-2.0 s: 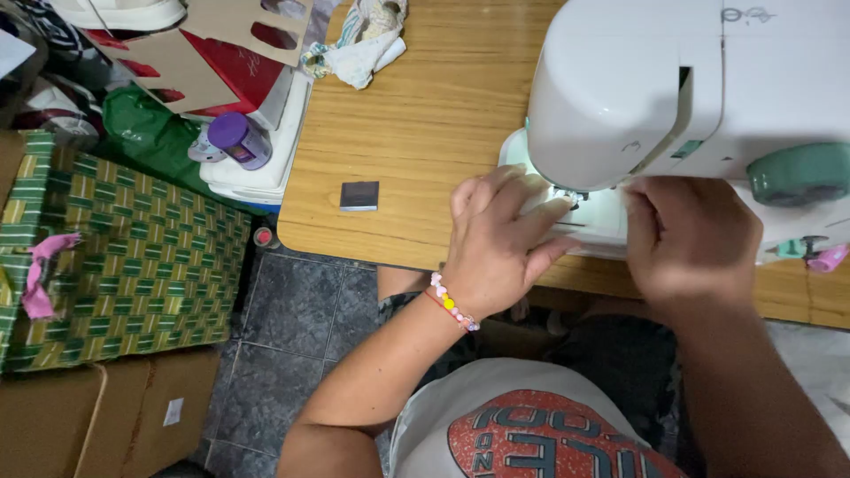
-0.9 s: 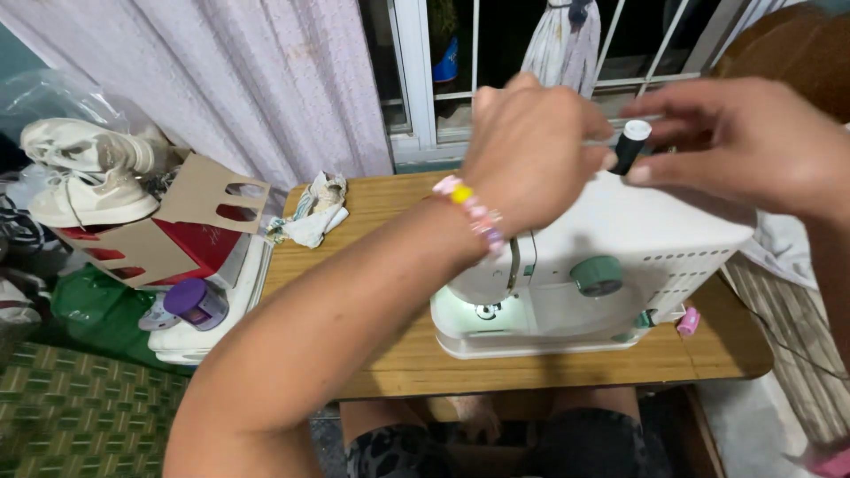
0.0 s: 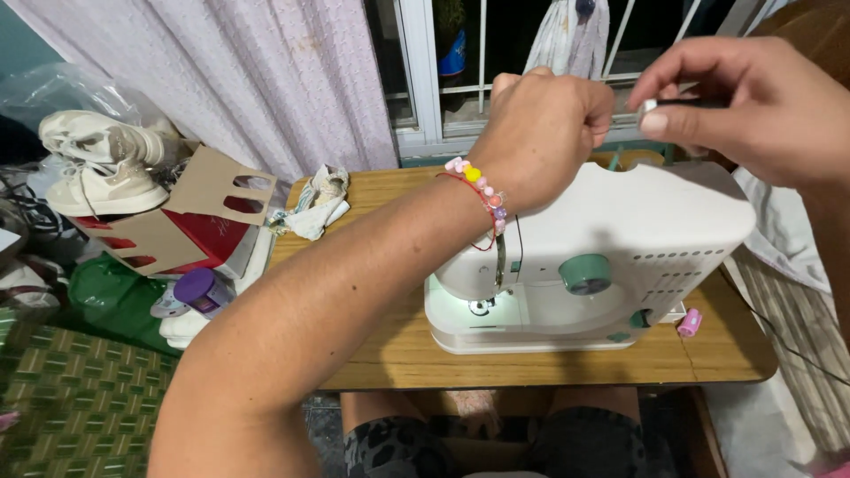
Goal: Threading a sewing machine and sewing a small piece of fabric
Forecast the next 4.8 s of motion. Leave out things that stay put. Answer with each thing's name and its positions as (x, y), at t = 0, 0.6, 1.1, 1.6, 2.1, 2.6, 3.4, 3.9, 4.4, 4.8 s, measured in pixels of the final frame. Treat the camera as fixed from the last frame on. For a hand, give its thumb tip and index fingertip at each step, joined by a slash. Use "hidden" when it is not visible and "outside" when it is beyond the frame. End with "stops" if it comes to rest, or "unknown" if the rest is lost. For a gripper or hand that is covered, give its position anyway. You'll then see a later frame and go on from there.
black thread spool: (675, 110) (717, 148) (757, 92) (754, 86) (701, 121) (764, 94) (644, 199) outside hidden hidden
white thread spool: hidden hidden hidden hidden hidden hidden (672, 225) (672, 225) (679, 200) (684, 180)
left hand: (576, 137)/(591, 150) (551, 144)/(569, 155) (620, 131)/(696, 14) (643, 45)/(670, 62) (636, 43)/(628, 84) (678, 89)/(672, 128) (643, 83)/(620, 116) unknown
right hand: (643, 115)/(634, 102) (769, 136)/(652, 139) (705, 90)/(711, 130) (722, 74)/(705, 118) (643, 131)/(655, 160) (763, 69)/(724, 93) (654, 213)/(649, 192) outside outside (659, 216)/(656, 214)

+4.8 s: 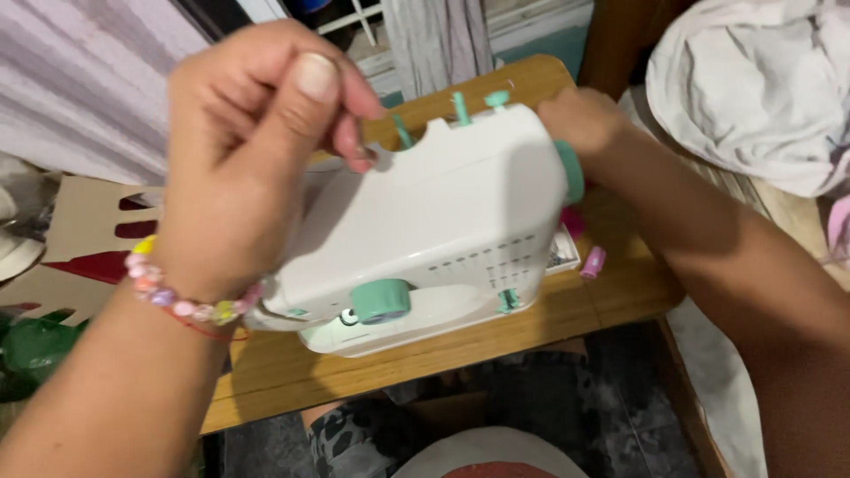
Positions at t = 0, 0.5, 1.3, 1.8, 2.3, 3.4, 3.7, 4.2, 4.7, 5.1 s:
white thread spool: (563, 102) (565, 68) (383, 57) (365, 60) (415, 74) (381, 103) (388, 102) (395, 78) (388, 107) (400, 87)
left hand: (338, 58)/(372, 107) (327, 65)/(377, 116) (374, 90)/(372, 54) (345, 69)/(339, 54) (301, 53)/(299, 76) (372, 87)/(368, 85) (284, 53)/(316, 67) (401, 112)/(386, 46) (335, 73)/(354, 89) (371, 106)/(372, 68)
right hand: (549, 149)/(550, 145) (565, 90)/(565, 71) outside/(463, 12) (429, 72)/outside (460, 84)/(445, 15) (438, 113)/(431, 37) (437, 122)/(441, 46) (453, 101)/(465, 13) (457, 114)/(466, 49) (468, 96)/(484, 33)

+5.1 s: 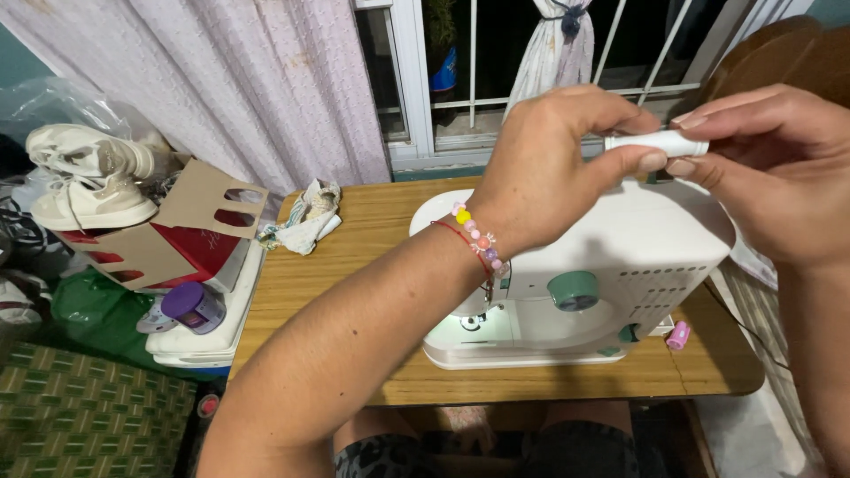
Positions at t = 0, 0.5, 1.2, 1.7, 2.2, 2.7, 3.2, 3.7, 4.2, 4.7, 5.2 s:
white thread spool: (656, 145) (652, 152) (673, 151) (668, 143) (679, 147) (681, 148) (687, 150) (671, 152) (664, 155) (655, 162) (666, 162)
left hand: (653, 149)/(654, 128) (623, 137)/(628, 140) (649, 148)/(649, 147) (637, 160)/(641, 131) (641, 163)/(655, 136) (642, 164)/(657, 136) (638, 170)/(659, 138) (644, 171)/(660, 136) (640, 162)/(653, 145) (620, 110)/(633, 122) (623, 157)/(640, 161)
right hand: (668, 165)/(700, 129) (663, 178)/(691, 131) (679, 149)/(709, 133) (667, 167)/(691, 126) (713, 123)/(725, 121) (679, 179)/(704, 123) (758, 132)/(728, 79) (683, 170)/(705, 128) (675, 178)/(698, 135) (673, 181)/(697, 145) (681, 171)/(700, 131)

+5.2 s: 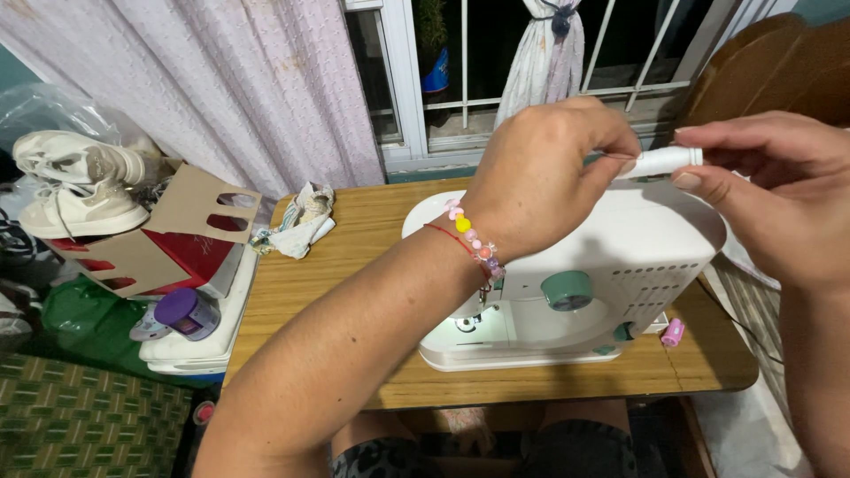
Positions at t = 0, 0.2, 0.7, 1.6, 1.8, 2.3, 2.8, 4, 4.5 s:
white thread spool: (657, 162) (651, 160) (671, 137) (599, 156) (592, 171) (592, 171) hidden hidden hidden
left hand: (615, 157)/(632, 161) (606, 150)/(613, 155) (594, 145)/(606, 147) (577, 130)/(579, 136) (563, 135)/(573, 147) (621, 150)/(612, 163) (682, 190)/(701, 208) (692, 229)/(721, 246) (631, 196)/(709, 133)
right hand: (673, 170)/(691, 129) (672, 166)/(685, 127) (719, 114)/(717, 124) (608, 151)/(604, 124) (631, 139)/(620, 92) (636, 159)/(640, 144) (707, 167)/(711, 145) (705, 237)/(705, 195) (683, 216)/(693, 192)

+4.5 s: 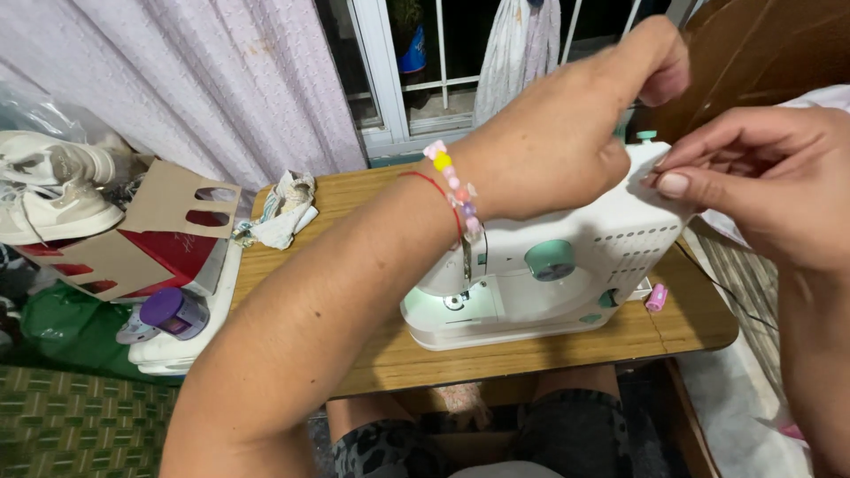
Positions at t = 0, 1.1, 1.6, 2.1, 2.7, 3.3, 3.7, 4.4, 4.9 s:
left hand: (605, 162)/(678, 92) (607, 150)/(609, 162) (544, 152)/(609, 159) (631, 192)/(648, 180) (649, 146)/(638, 157) (597, 141)/(645, 126) (609, 143)/(612, 143) (599, 137)/(604, 148) (598, 122)/(598, 129)
right hand: (658, 181)/(667, 156) (683, 197)/(682, 162) (638, 204)/(647, 201) (683, 154)/(687, 163) (685, 134)/(682, 130) (638, 144)/(627, 138) (636, 120)/(640, 120) (618, 114)/(604, 105) (599, 137)/(614, 120)

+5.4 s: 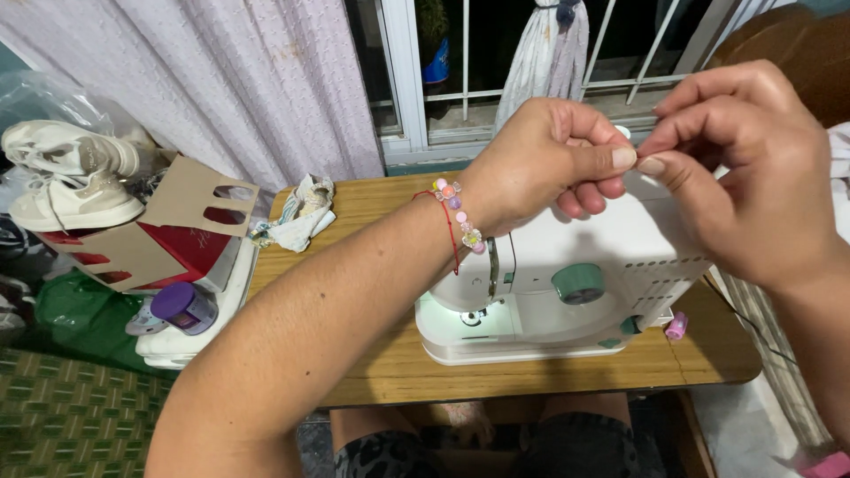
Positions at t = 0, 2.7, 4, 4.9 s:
left hand: (637, 155)/(627, 167) (449, 330)/(444, 322) (492, 349)/(502, 344) outside
right hand: (645, 149)/(653, 145) (616, 376)/(608, 350) (533, 368)/(534, 365) (523, 369)/(494, 343)

